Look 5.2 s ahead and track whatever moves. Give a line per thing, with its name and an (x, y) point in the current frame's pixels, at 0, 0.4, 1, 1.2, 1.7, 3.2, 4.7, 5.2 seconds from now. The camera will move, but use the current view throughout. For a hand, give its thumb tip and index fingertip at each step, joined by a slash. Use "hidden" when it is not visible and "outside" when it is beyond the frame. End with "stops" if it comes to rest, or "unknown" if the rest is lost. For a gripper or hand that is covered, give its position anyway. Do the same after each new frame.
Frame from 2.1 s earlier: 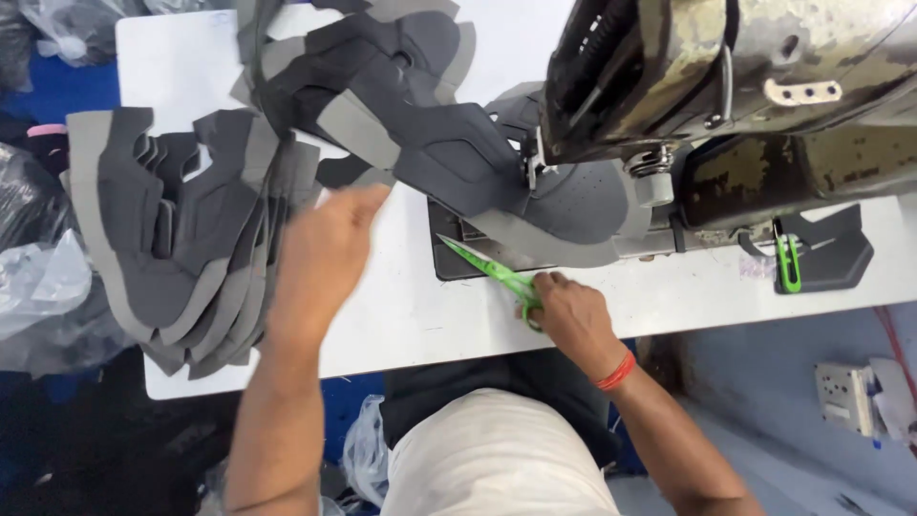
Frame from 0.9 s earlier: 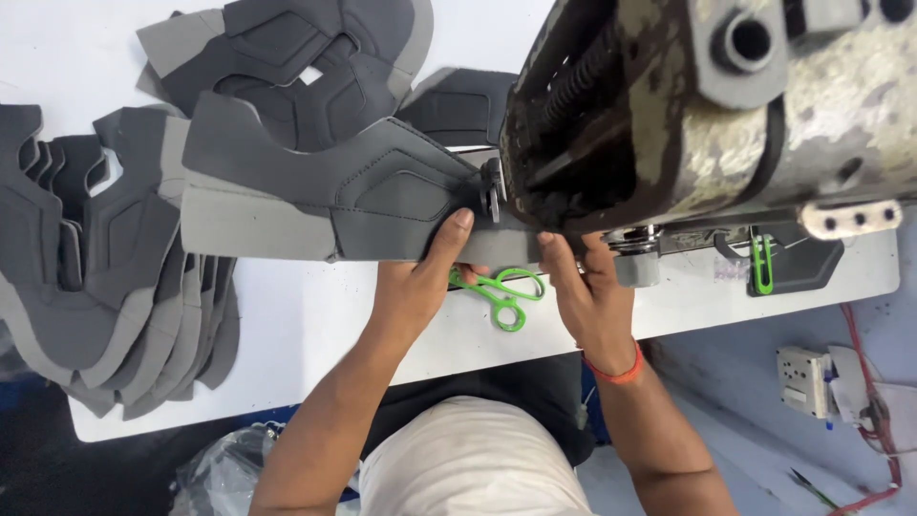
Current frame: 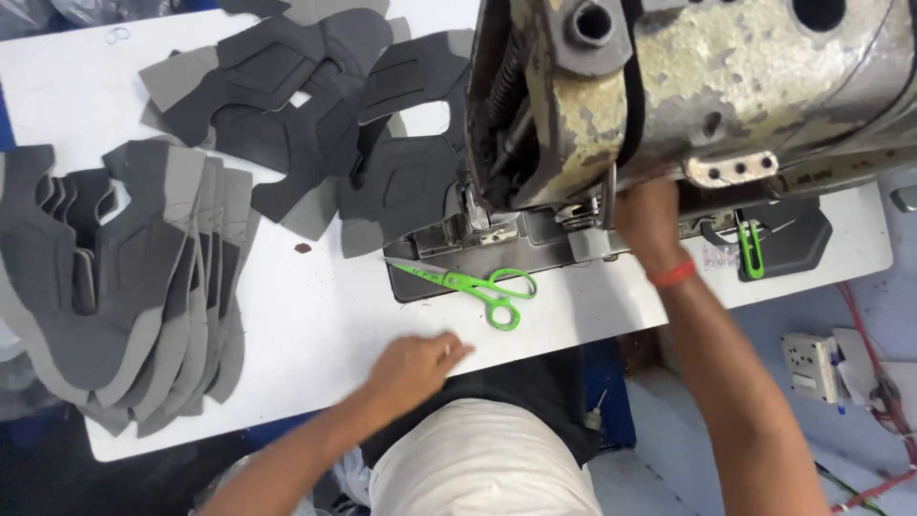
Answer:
black and grey shoe upper: (86, 280) (86, 280) (86, 280) (86, 280) (123, 267) (497, 343) (450, 375) (451, 369)
black angled overlay strip: hidden hidden (569, 316) (473, 336) (448, 298) (736, 326) (400, 372) (402, 370)
left hand: (468, 353)/(451, 358) (478, 376)/(454, 383) (479, 402)/(461, 388) (373, 363)/(360, 359) (106, 287)/(13, 294) (466, 360)/(466, 327) (407, 389)/(412, 354) (433, 397)/(420, 353)
right hand: (611, 186)/(602, 175) (643, 118)/(635, 108) (614, 306)/(614, 252) (506, 329)/(493, 299) (479, 314)/(479, 295) (699, 390)/(737, 368) (474, 402)/(469, 354) (472, 403)/(466, 346)

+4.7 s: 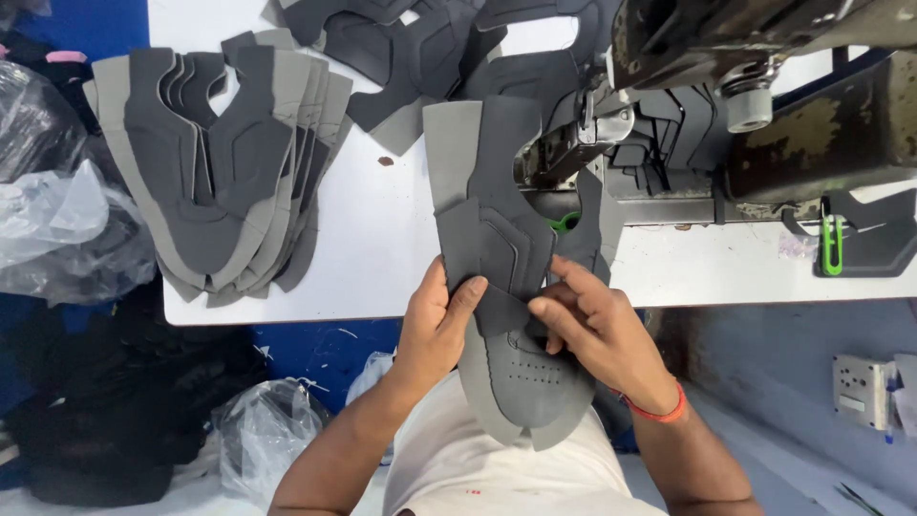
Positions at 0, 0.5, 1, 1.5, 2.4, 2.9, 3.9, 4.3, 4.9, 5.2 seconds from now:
black and grey shoe upper: (523, 272) (524, 269) (520, 262) (539, 256) (562, 249) (565, 253) (565, 254) (577, 258) (549, 253) (544, 261)
black angled overlay strip: (470, 269) (472, 269) (451, 269) (463, 253) (478, 247) (477, 248) (477, 248) (492, 257) (504, 269) (504, 281)
left hand: (480, 279)/(484, 253) (501, 294)/(490, 255) (501, 304)/(504, 295) (519, 285)/(518, 280) (527, 281)/(521, 262) (526, 280)/(515, 260) (526, 281)/(515, 259) (539, 287)/(530, 266) (547, 305)/(541, 281) (547, 318)/(540, 292)
right hand: (539, 306)/(537, 265) (536, 309)/(535, 257) (592, 277)/(615, 246) (623, 297)/(604, 267) (605, 291)/(633, 248) (608, 293)/(638, 249) (605, 296)/(635, 253) (617, 305)/(645, 262) (571, 310)/(579, 265) (576, 320)/(578, 285)

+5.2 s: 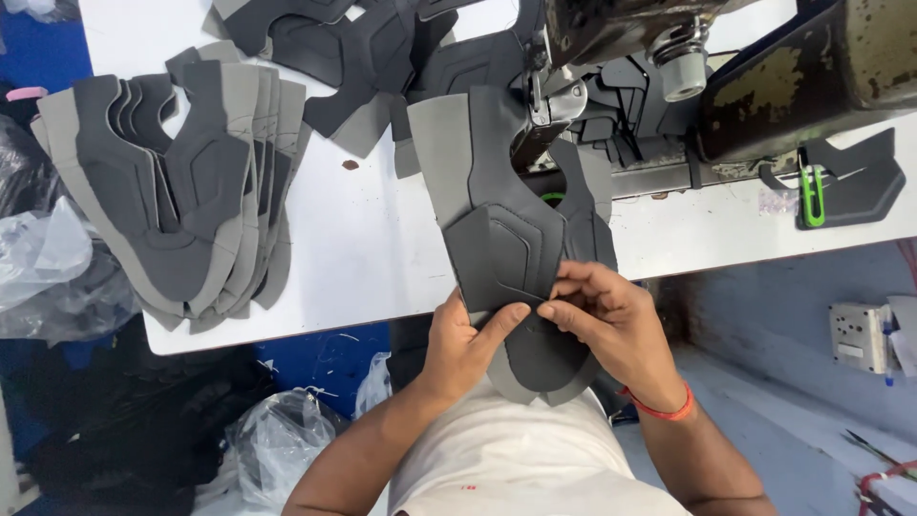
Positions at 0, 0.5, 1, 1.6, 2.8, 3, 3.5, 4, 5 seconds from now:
black and grey shoe upper: (516, 251) (575, 239) (585, 247) (587, 250) (570, 257) (566, 247) (560, 231) (556, 207) (553, 166)
black angled overlay strip: (476, 275) (532, 275) (545, 272) (547, 265) (535, 282) (531, 270) (528, 249) (523, 223) (517, 166)
left hand: (520, 309)/(513, 283) (572, 312)/(563, 287) (583, 306)/(572, 273) (578, 270)/(568, 236) (532, 235)/(527, 240) (529, 222)/(529, 225) (526, 205)/(525, 208) (518, 157)/(518, 164) (538, 144)/(520, 114)
right hand: (553, 307)/(553, 271) (596, 308)/(619, 255) (608, 312)/(640, 247) (606, 315)/(641, 249) (592, 326)/(625, 244) (589, 314)/(622, 232) (588, 296)/(618, 211) (580, 259)/(610, 166) (579, 201)/(607, 112)

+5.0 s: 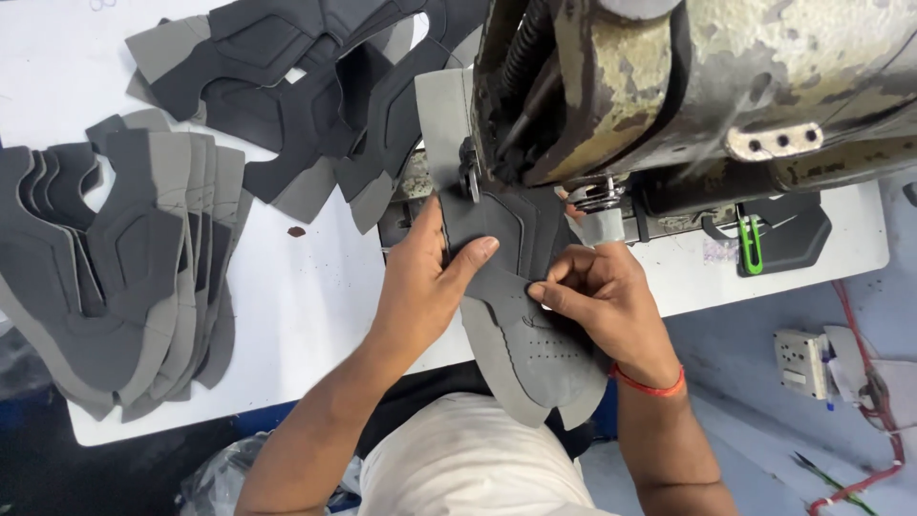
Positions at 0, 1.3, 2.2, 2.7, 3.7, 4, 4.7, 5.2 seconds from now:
black and grey shoe upper: (509, 258) (507, 197) (469, 230) (454, 230) (447, 208) (466, 207) (453, 176) (462, 189)
black angled overlay strip: (473, 258) (478, 166) (459, 193) (443, 199) (451, 159) (469, 153) (396, 150) (403, 170)
left hand: (492, 242)/(474, 205) (461, 215)/(435, 157) (467, 235)/(444, 180) (465, 234)/(445, 178) (448, 189)/(449, 129) (456, 190)/(451, 114) (454, 204)/(424, 163) (457, 211)/(422, 170)
right hand: (536, 292)/(561, 200) (519, 228)/(541, 223) (498, 239)/(510, 217) (516, 217)/(526, 199) (501, 286)/(496, 259) (542, 287)/(493, 360) (532, 265)/(535, 233) (535, 250)/(554, 210)

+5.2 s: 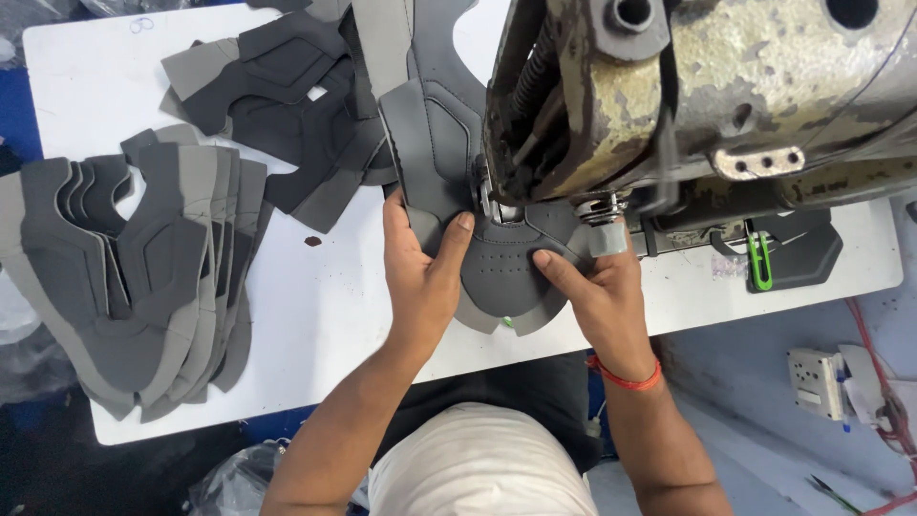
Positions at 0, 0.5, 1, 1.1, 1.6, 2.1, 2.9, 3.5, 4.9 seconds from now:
green-handled scissors: (507, 321) (507, 321) (507, 321) (507, 321) (475, 304) (445, 428) (386, 381) (472, 295) (489, 285)
black and grey shoe upper: (409, 66) (409, 66) (409, 66) (409, 66) (225, 2) (186, 244) (216, 253) outside outside
black and grey shoe upper: (473, 193) (444, 184) (434, 185) (423, 175) (431, 214) (431, 214) (431, 214) (431, 214) (420, 165)
black angled overlay strip: (420, 175) (405, 191) (399, 205) (384, 195) (381, 254) (381, 254) (381, 254) (381, 254) (395, 205)
left hand: (466, 218)/(433, 179) (470, 219)/(429, 176) (473, 220)/(434, 188) (446, 225)/(433, 204) (331, 145)/(301, 114) (218, 308)/(163, 259) (221, 339)/(173, 296) (424, 291)/(439, 306) (462, 182)/(477, 199)
right hand: (541, 256)/(559, 217) (552, 203)/(577, 163) (579, 187)/(595, 142) (570, 228)/(577, 190) (513, 332)/(522, 311) (502, 492)/(500, 444) (418, 441)/(432, 416) (509, 333)/(527, 315) (549, 188)/(546, 192)

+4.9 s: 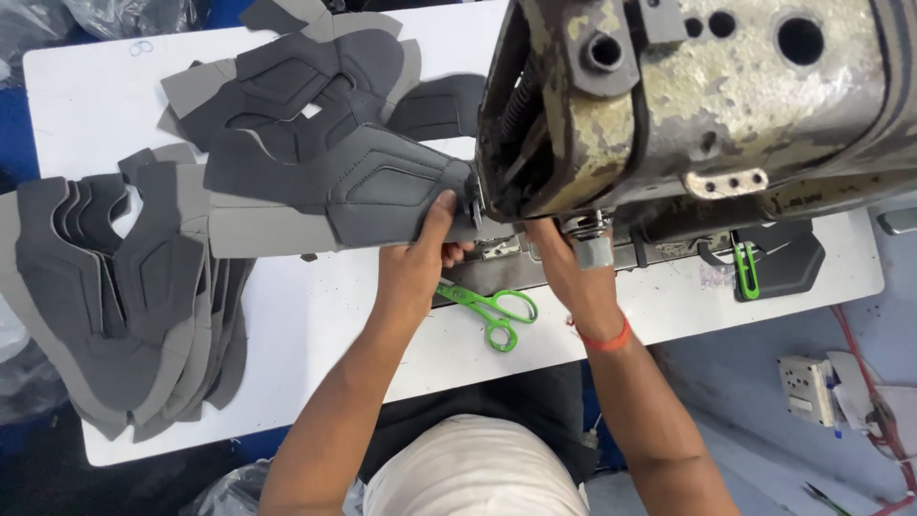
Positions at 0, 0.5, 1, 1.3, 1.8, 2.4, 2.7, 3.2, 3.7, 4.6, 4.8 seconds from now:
black angled overlay strip: (384, 225) (389, 226) (390, 221) (396, 224) (399, 222) (420, 227) stops
left hand: (450, 201)/(465, 217) (446, 185)/(447, 168) (451, 182)/(454, 173) (454, 190)/(455, 180) (444, 219)/(445, 206) (458, 390)/(449, 386) (459, 387)/(451, 383) (453, 376)/(437, 387) (432, 356)/(417, 362) (410, 349)/(417, 350) (444, 350)/(417, 372)
right hand: (533, 206)/(530, 210) (552, 214)/(551, 184) (589, 98)/(556, 82) (631, 122)/(604, 111) (590, 245)/(589, 244) (571, 162)/(574, 147) (554, 209)/(548, 196) (541, 306)/(547, 301) (542, 306)/(546, 300) (543, 302)/(549, 298) (547, 300)/(550, 296)

